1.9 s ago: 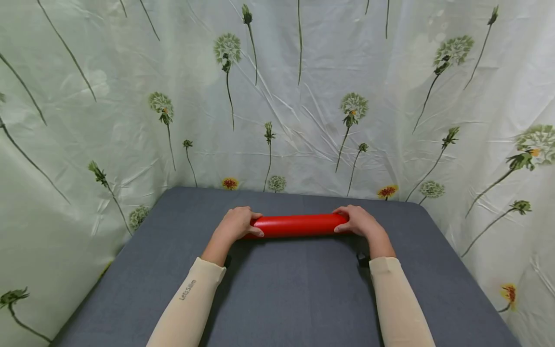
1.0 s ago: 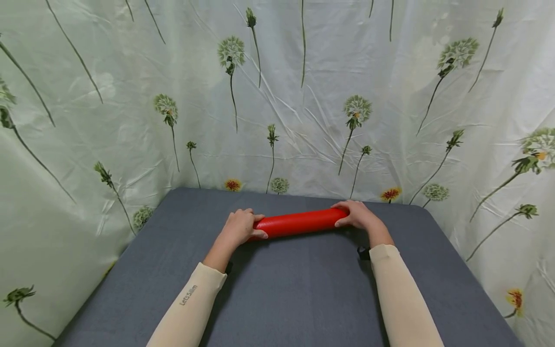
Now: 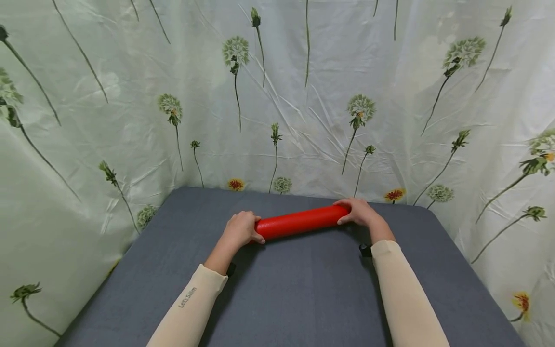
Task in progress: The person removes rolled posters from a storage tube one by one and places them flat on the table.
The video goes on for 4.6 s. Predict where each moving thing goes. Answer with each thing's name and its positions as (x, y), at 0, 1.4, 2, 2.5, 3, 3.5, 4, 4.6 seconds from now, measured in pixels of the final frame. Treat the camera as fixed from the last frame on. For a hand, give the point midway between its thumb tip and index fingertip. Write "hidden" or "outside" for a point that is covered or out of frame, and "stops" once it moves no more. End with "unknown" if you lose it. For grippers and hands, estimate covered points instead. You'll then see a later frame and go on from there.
red storage tube: (304, 222) (308, 221) (311, 220) stops
right hand: (335, 214) (301, 213) (286, 224) (276, 228) stops

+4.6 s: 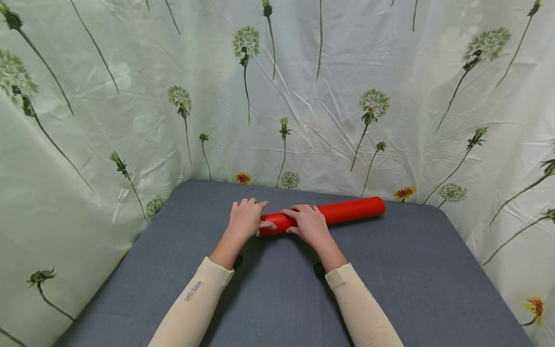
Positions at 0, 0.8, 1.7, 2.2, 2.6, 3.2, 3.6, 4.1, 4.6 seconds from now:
red storage tube: (323, 216) (329, 218) (332, 219) (334, 219) (337, 220) (342, 220) (345, 220) (347, 220) (349, 220)
left hand: (269, 217) (264, 225) (262, 230) (262, 231) (260, 232) (259, 232) stops
right hand: (282, 222) (287, 221) (289, 222) (292, 222) (294, 223) (299, 222) (302, 222) (304, 222) (307, 222)

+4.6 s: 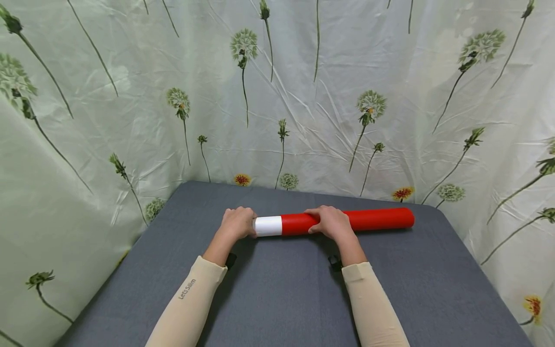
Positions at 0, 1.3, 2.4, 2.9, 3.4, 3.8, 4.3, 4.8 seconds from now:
red storage tube: (348, 221) (356, 222) (357, 222) (357, 222) (358, 221) (360, 222) (363, 221) (366, 222)
rolled white poster: (269, 226) (270, 226) (266, 227) (263, 227) (259, 227) stops
left hand: (254, 234) (250, 233) (240, 232) (234, 230) (229, 230) (222, 230) (218, 230) (214, 230)
right hand: (305, 223) (313, 224) (314, 223) (315, 223) (316, 223) (318, 222) (321, 222) (322, 222)

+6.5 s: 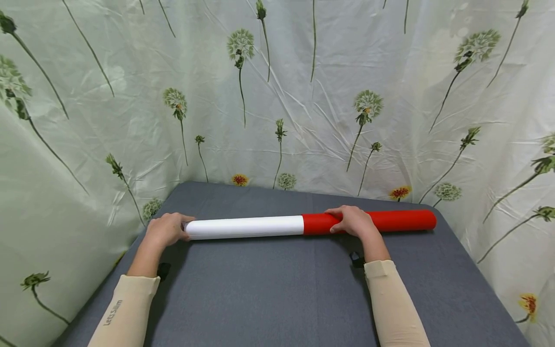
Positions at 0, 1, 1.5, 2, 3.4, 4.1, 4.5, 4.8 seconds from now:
red storage tube: (369, 222) (373, 222) (375, 223) (377, 226) (377, 235) stops
rolled white poster: (245, 227) (241, 229) (239, 231) (240, 235) (246, 245) stops
left hand: (188, 230) (177, 231) (173, 231) (175, 230) (188, 219) stops
right hand: (327, 222) (330, 223) (333, 224) (332, 224) (347, 219) (397, 233) (407, 242) (406, 242)

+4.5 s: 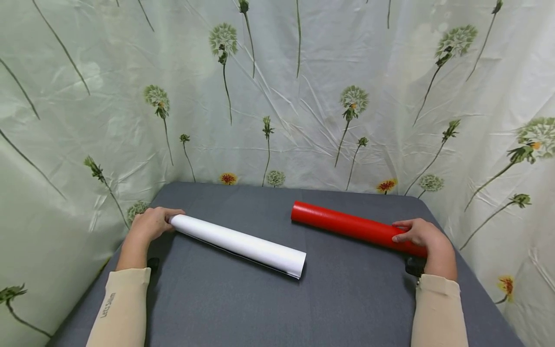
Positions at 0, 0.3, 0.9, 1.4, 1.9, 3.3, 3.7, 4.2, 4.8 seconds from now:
red storage tube: (363, 228) (363, 229) (351, 224) (340, 219) (330, 213) (305, 208) (296, 208) (291, 207) (288, 207)
rolled white poster: (238, 243) (239, 242) (247, 240) (258, 234) (268, 230) (290, 228) stops
left hand: (175, 221) (175, 222) (183, 224) (193, 225) (203, 225) (225, 228) (229, 228) stops
right hand: (394, 234) (393, 234) (381, 226) (371, 222) (360, 217) (333, 208) (325, 208) stops

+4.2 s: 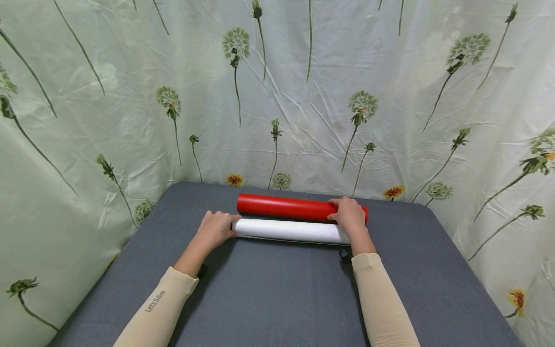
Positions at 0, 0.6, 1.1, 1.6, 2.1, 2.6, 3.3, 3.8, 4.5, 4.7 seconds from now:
rolled white poster: (299, 231) (299, 231) (299, 231) (298, 230) (298, 231) (299, 231) (298, 234) (297, 240) (303, 247) (304, 247)
left hand: (236, 229) (236, 228) (236, 228) (236, 225) (256, 225) (269, 232) (270, 238) (283, 252) (308, 264) (311, 263)
right hand: (327, 210) (329, 210) (330, 230) (330, 236) (330, 236) (330, 236) (328, 231) (325, 225) (315, 226) (312, 232)

